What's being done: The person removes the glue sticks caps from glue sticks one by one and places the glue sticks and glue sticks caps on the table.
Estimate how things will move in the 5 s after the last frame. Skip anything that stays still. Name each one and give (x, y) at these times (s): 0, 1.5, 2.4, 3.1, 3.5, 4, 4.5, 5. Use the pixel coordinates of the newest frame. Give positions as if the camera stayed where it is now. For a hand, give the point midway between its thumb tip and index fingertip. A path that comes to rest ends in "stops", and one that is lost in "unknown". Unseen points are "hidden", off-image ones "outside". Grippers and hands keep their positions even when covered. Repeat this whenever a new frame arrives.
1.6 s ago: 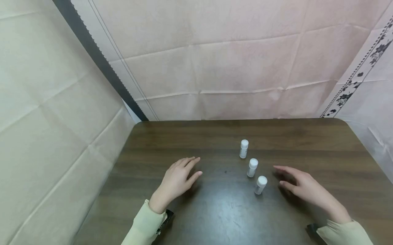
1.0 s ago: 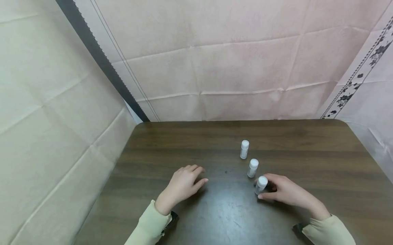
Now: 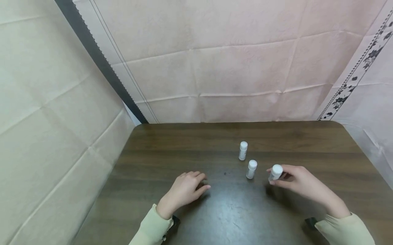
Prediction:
white glue stick: (275, 174) (255, 177) (242, 188) (240, 194) stops
clear glue stick cap: (277, 169) (257, 170) hidden hidden hidden (235, 182) (233, 176) (219, 172)
left hand: (207, 184) (208, 188) (246, 190) (240, 194) (239, 197) (239, 187) (236, 181) (222, 178)
right hand: (268, 178) (249, 184) (236, 195) (233, 199) (235, 203) stops

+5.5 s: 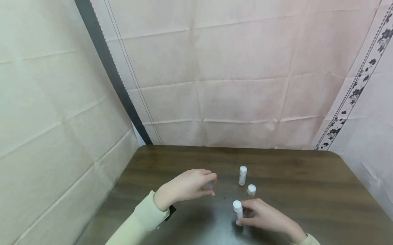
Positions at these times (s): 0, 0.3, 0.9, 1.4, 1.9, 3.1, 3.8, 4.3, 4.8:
white glue stick: (238, 210) (239, 210) (239, 210) (240, 210) (242, 209) (243, 210) (249, 204) (265, 198) (302, 200)
clear glue stick cap: (208, 186) (199, 184) (176, 183) (171, 188) (170, 197) (170, 203) hidden hidden hidden
left hand: (212, 190) (203, 188) (180, 186) (175, 191) (172, 198) (173, 207) (181, 196) (186, 196) (186, 197)
right hand: (236, 219) (237, 221) (237, 220) (238, 219) (239, 219) (241, 219) (246, 214) (261, 205) (295, 203)

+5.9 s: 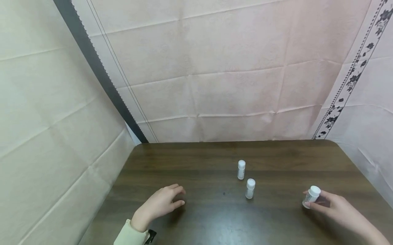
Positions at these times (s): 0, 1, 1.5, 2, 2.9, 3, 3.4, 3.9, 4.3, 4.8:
right hand: (303, 199) (304, 204) (304, 202) (311, 188) (267, 175) (264, 176) (250, 184) (244, 193) (244, 194) (244, 190)

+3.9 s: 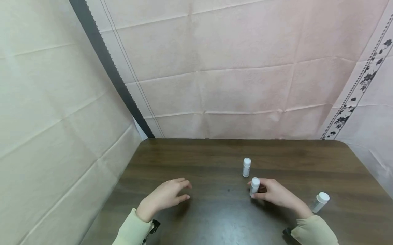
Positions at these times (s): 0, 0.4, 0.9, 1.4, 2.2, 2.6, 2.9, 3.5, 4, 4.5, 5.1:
white glue stick: (254, 187) (254, 187) (254, 184) (265, 170) (255, 176) (246, 178) (245, 180) (243, 185) (241, 189) stops
clear glue stick cap: (255, 181) (256, 182) (255, 178) (267, 164) (258, 168) (248, 172) hidden hidden hidden hidden hidden
left hand: (189, 194) (190, 194) (191, 194) (191, 195) (202, 183) (219, 172) (243, 179) (246, 189) (239, 183) stops
right hand: (248, 191) (248, 192) (248, 188) (257, 174) (249, 182) (239, 182) (236, 187) (237, 192) (237, 192) (235, 191) (238, 193)

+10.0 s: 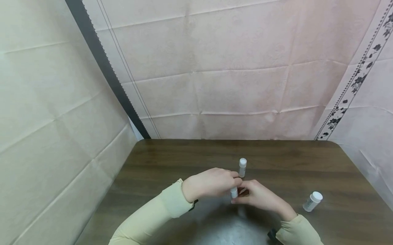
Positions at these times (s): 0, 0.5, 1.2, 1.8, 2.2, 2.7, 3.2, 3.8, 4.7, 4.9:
clear glue stick cap: hidden hidden hidden hidden hidden (230, 174) (226, 170) (220, 168) (218, 166) (217, 165)
left hand: (231, 189) (232, 190) (233, 190) (233, 193) (233, 193) (229, 180) (226, 174) (221, 173) stops

